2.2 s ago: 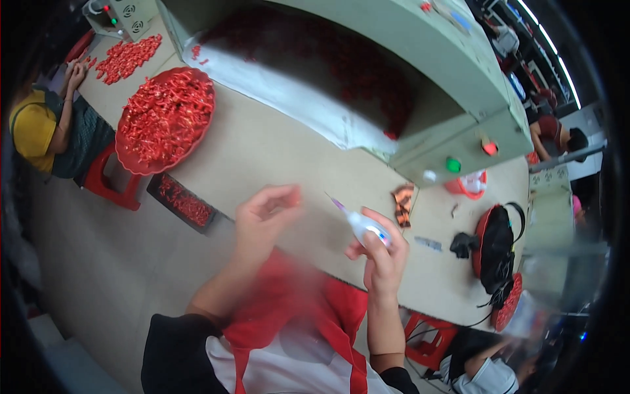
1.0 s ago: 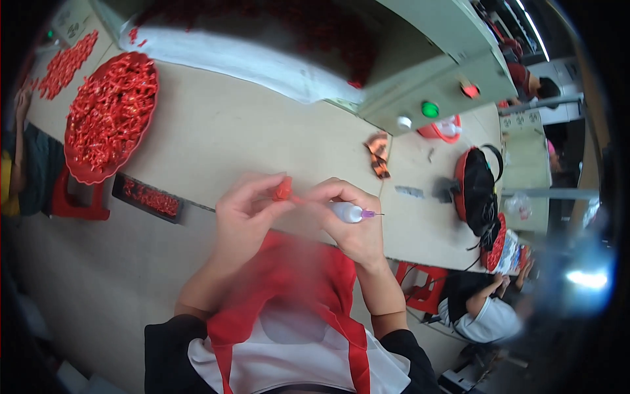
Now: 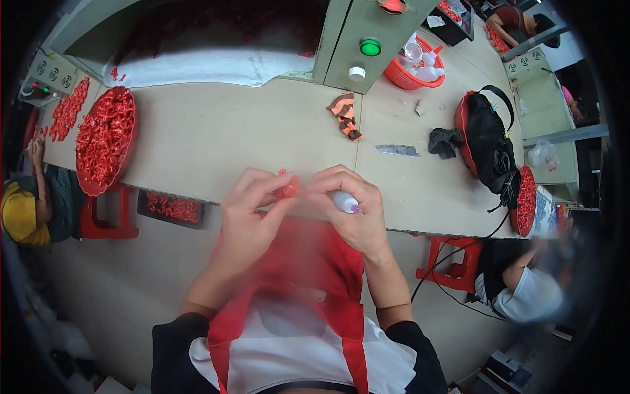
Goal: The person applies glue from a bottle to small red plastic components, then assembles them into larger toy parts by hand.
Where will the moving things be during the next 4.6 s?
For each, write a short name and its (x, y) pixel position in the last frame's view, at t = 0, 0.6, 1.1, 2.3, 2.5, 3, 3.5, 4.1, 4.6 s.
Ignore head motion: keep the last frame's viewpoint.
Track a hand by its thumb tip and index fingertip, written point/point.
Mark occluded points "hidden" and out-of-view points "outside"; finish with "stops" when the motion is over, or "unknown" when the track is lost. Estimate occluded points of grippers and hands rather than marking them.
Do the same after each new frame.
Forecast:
glue bottle with purple nozzle: (345, 202) (343, 194) (328, 193) (312, 189) (311, 191) (367, 162) (367, 169) (364, 172) hidden
orange and brown striped cloth: (345, 115) (345, 115) (345, 115) (278, 171) (281, 182) (336, 129) (336, 131) (336, 132) hidden
left hand: (290, 199)/(292, 175) (292, 207)/(291, 178) (267, 197)/(290, 183) (270, 185)/(286, 183) (274, 197)/(296, 194) (261, 177)/(292, 174) (264, 180)/(291, 172) (287, 192)/(289, 167) (287, 192)/(289, 167)
right hand: (314, 195)/(315, 190) (308, 206)/(313, 196) (290, 203)/(305, 192) (294, 201)/(292, 180) (303, 198)/(298, 185) (351, 153)/(358, 140) (350, 153)/(353, 149) (350, 155)/(353, 153) unknown

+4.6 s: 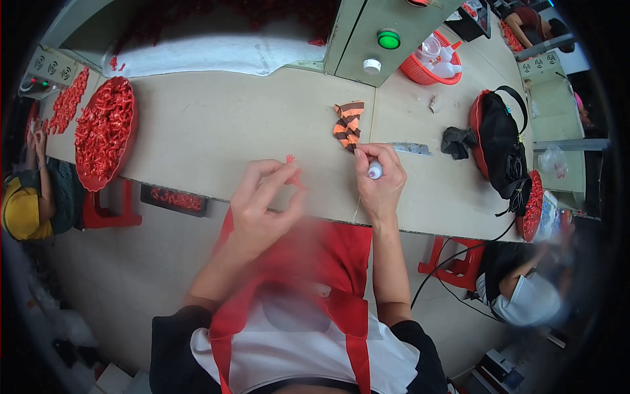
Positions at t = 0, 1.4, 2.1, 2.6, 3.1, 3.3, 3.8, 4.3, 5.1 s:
glue bottle with purple nozzle: hidden (392, 151) (388, 156) (385, 158) (382, 159) (383, 163) (378, 169) (381, 251) (355, 253)
orange and brown striped cloth: hidden (359, 146) (354, 147) (352, 148) (349, 150) (348, 154) (340, 143) (350, 150) (350, 150)
red plastic toy figure: (294, 175) (269, 162) (229, 149) hidden hidden hidden hidden hidden hidden
red plastic toy figure: hidden hidden hidden hidden hidden hidden (277, 115) (307, 178) (298, 179)
left hand: (294, 190)/(297, 165) (251, 160)/(277, 153) (206, 152)/(231, 136) (126, 118)/(116, 107) (177, 20)/(169, 14) outside (255, 110)/(275, 101) (285, 174)/(306, 163) (283, 181)/(303, 164)

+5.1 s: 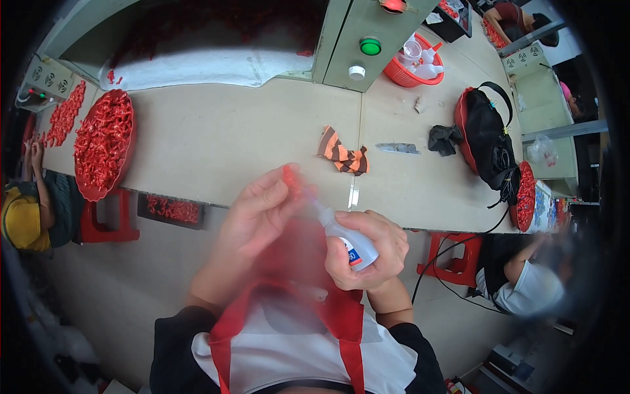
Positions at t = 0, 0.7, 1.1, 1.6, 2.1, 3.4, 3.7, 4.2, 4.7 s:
glue bottle with purple nozzle: (349, 244) (352, 238) (344, 230) (281, 40) (273, 29) (361, 202) (352, 210) (326, 232) (348, 203)
red plastic toy figure: (291, 180) (294, 180) (286, 173) (225, 153) (213, 156) (302, 184) (298, 181) (292, 181) (293, 191)
small red toy limb: hidden hidden hidden hidden hidden (317, 190) (313, 186) (303, 186) (305, 189)
left hand: (278, 182)/(296, 167) (278, 180)/(295, 167) (272, 174)/(285, 158) (212, 156)/(224, 141) (199, 158)/(210, 143) (290, 185)/(300, 168) (288, 185)/(295, 166) (285, 188)/(290, 170) (279, 184)/(292, 174)
right hand: (331, 236)/(341, 217) (332, 231)/(341, 212) (326, 221)/(335, 196) (267, 52)/(274, 44) (267, 41)/(271, 36) (323, 199)/(330, 189) (325, 196)/(329, 186) (315, 204)/(312, 194) (320, 192)/(323, 185)

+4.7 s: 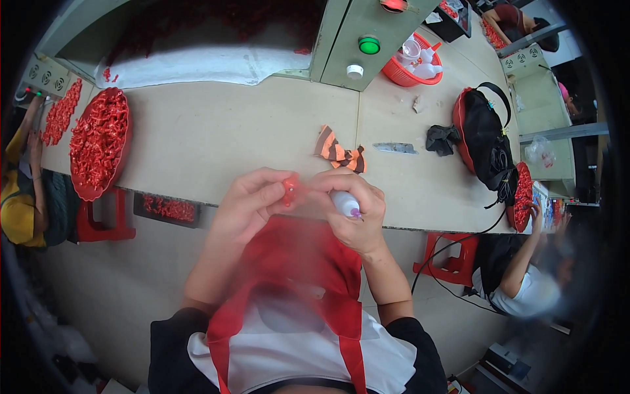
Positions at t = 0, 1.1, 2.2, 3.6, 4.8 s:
glue bottle with purple nozzle: (345, 204) (349, 190) (343, 195) hidden (278, 166)
red plastic toy figure: (289, 191) (289, 196) (272, 165) (263, 164) (207, 148)
left hand: (276, 185)/(289, 174) (272, 188)/(294, 186) (266, 175)/(276, 156) (267, 181)/(263, 153) (206, 161)/(206, 140)
right hand: (317, 192)/(320, 186) (314, 194)/(318, 184) (333, 197)/(343, 167) unknown

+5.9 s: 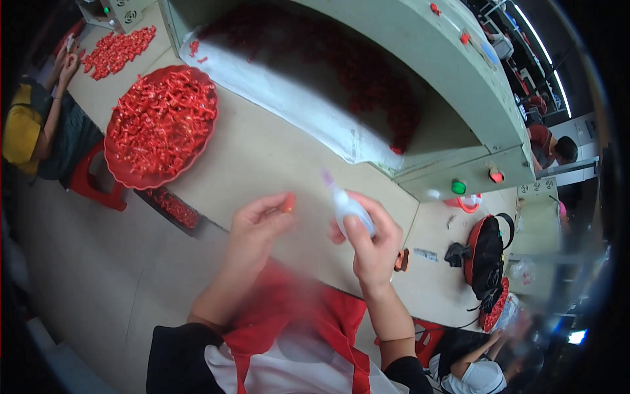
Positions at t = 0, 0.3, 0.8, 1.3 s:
glue bottle with purple nozzle: (352, 214) (297, 64) (299, 82) (394, 276)
red plastic toy figure: (287, 203) (269, 202) (261, 207) (350, 251)
left hand: (286, 220)/(288, 197) (265, 216)/(265, 195) (259, 219)/(257, 198) (346, 263)/(355, 242)
right hand: (345, 216)/(344, 198) (288, 75)/(290, 71) (295, 90)/(294, 85) (367, 273)/(368, 267)

